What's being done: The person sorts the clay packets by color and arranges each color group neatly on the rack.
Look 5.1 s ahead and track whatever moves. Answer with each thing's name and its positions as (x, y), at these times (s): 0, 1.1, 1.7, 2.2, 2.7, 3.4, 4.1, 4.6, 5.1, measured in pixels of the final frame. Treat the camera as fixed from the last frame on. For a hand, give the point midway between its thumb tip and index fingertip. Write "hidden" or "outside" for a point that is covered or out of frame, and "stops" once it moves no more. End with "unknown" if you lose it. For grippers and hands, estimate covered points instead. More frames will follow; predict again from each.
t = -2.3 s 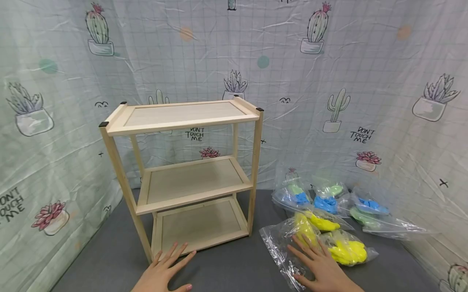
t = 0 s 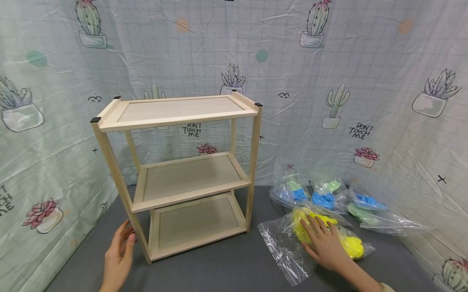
yellow clay in a clear zip bag: (301, 227) (298, 224) (295, 220) (293, 213) (297, 194) (315, 142) (307, 76) (260, 60) (225, 87)
right hand: (300, 233) (292, 231) (291, 224) (290, 217) (294, 201) (313, 147) (304, 75) (255, 56) (221, 78)

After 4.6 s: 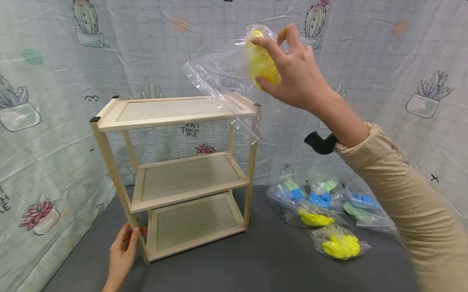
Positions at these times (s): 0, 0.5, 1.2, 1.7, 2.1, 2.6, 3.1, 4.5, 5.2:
yellow clay in a clear zip bag: (259, 61) (226, 87) (229, 92) (232, 93) (226, 94) (205, 95) (172, 98) (147, 100) (149, 100)
right hand: (254, 57) (220, 79) (231, 96) (240, 115) (233, 111) (209, 111) (173, 114) (158, 112) (228, 145)

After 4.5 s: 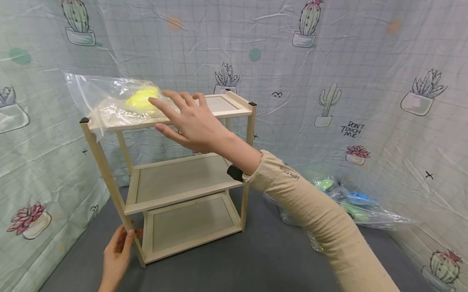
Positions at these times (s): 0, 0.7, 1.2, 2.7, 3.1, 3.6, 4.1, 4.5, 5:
lumpy yellow clay packet: (316, 243) (316, 243) (316, 243) (316, 243) (316, 243) (336, 246) stops
right hand: (151, 113) (223, 146) (264, 171) (334, 230) (334, 238) (333, 245) (331, 248) stops

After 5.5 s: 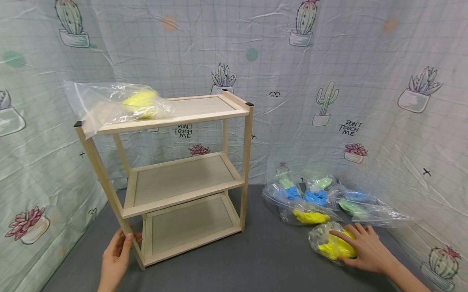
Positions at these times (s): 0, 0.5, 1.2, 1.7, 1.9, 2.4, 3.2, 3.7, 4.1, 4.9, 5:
lumpy yellow clay packet: (336, 245) (339, 237) (328, 210) (314, 179) (307, 168) (292, 128) (267, 75) (228, 90) (228, 97) (214, 100) (208, 99)
right hand: (332, 247) (335, 240) (326, 213) (311, 180) (305, 168) (292, 127) (264, 72) (225, 86) (231, 101) (228, 109) (220, 110)

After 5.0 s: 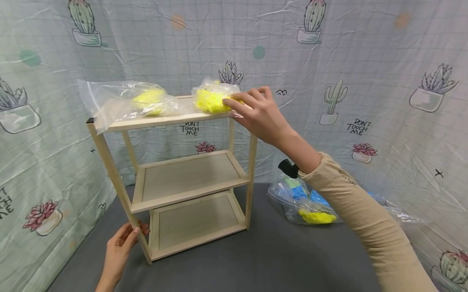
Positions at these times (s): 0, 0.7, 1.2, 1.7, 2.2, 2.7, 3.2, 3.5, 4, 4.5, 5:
lumpy yellow clay packet: (214, 98) (192, 97) stops
right hand: (225, 109) (190, 117) (188, 119) (212, 128) (258, 157) (292, 183) (317, 202) (325, 212) (323, 218) stops

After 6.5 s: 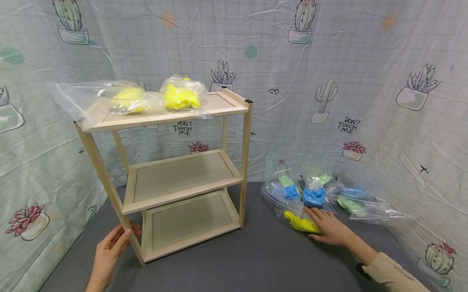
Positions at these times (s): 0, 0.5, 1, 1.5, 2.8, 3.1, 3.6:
elongated yellow clay packet: (301, 222) (300, 221) (307, 224) (317, 219) (320, 166) (315, 137) (300, 100)
right hand: (305, 223) (305, 224) (314, 228) (328, 221) (335, 166) (332, 138) (317, 97)

